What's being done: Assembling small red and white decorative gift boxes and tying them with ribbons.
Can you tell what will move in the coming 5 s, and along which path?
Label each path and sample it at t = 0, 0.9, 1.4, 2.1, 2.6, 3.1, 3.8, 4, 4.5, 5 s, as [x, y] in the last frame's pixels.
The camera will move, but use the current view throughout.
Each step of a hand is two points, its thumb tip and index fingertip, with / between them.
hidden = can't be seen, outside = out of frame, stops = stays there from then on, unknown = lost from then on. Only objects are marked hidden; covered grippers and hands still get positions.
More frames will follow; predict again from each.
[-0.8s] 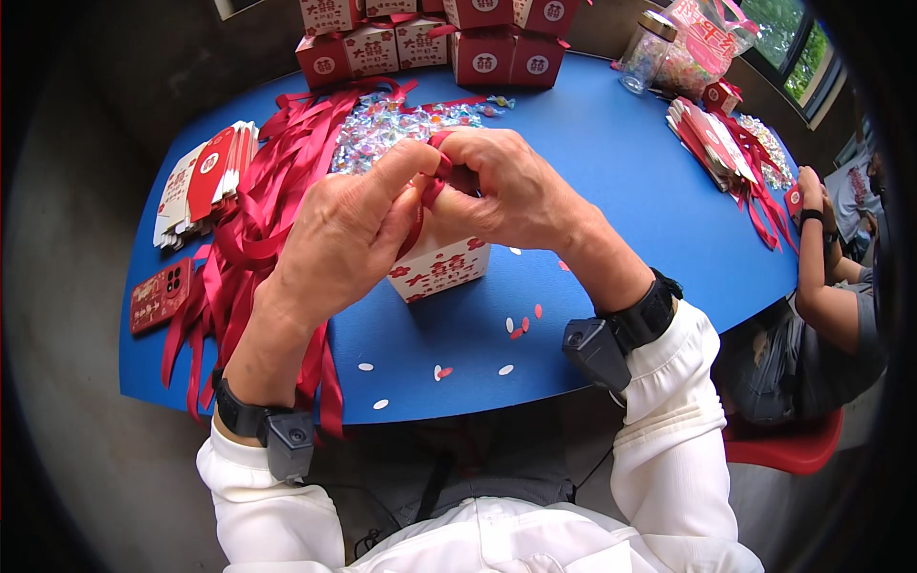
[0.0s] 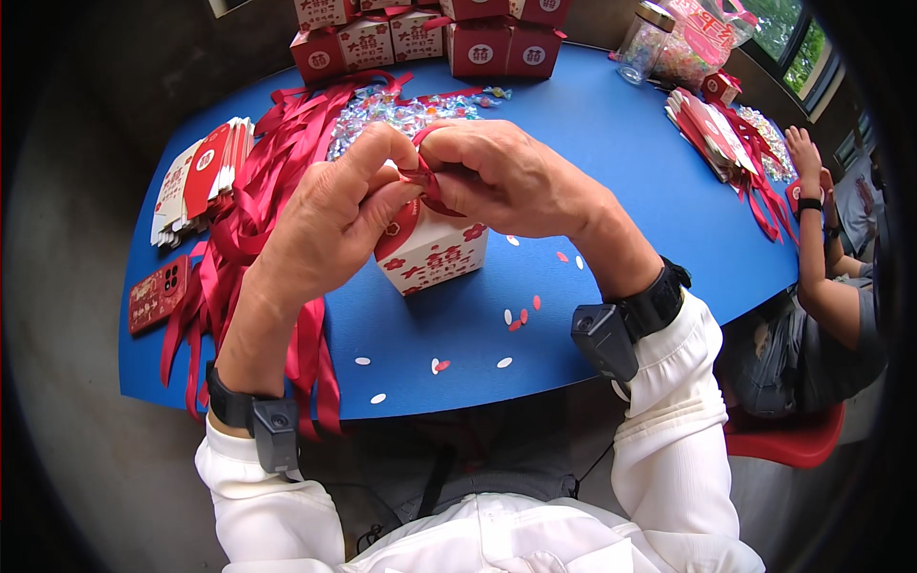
red and white gift box: [431, 233] [431, 233] [431, 233] [431, 233] [431, 233] [431, 233] [431, 233] [431, 233] [418, 219] [433, 142]
red satin ribbon: [427, 175] [420, 178] [428, 184] [426, 189] [417, 190] [419, 190] [423, 181] [421, 180] [413, 181] [443, 102]
left hand: [407, 184]/[408, 162] [396, 185]/[386, 188] [391, 199]/[383, 204] [367, 208]/[360, 217] [350, 208]/[342, 212] [352, 211]/[344, 215] [332, 211]/[362, 159] [335, 204]/[362, 134] [367, 272]/[391, 173] [378, 193]/[367, 134]
right hand: [431, 186]/[425, 165] [446, 175]/[450, 166] [472, 180]/[483, 172] [483, 180]/[498, 183] [477, 179]/[498, 193] [476, 179]/[501, 193] [477, 184]/[500, 170] [491, 195]/[478, 110] [471, 256]/[435, 92] [476, 176]/[464, 58]

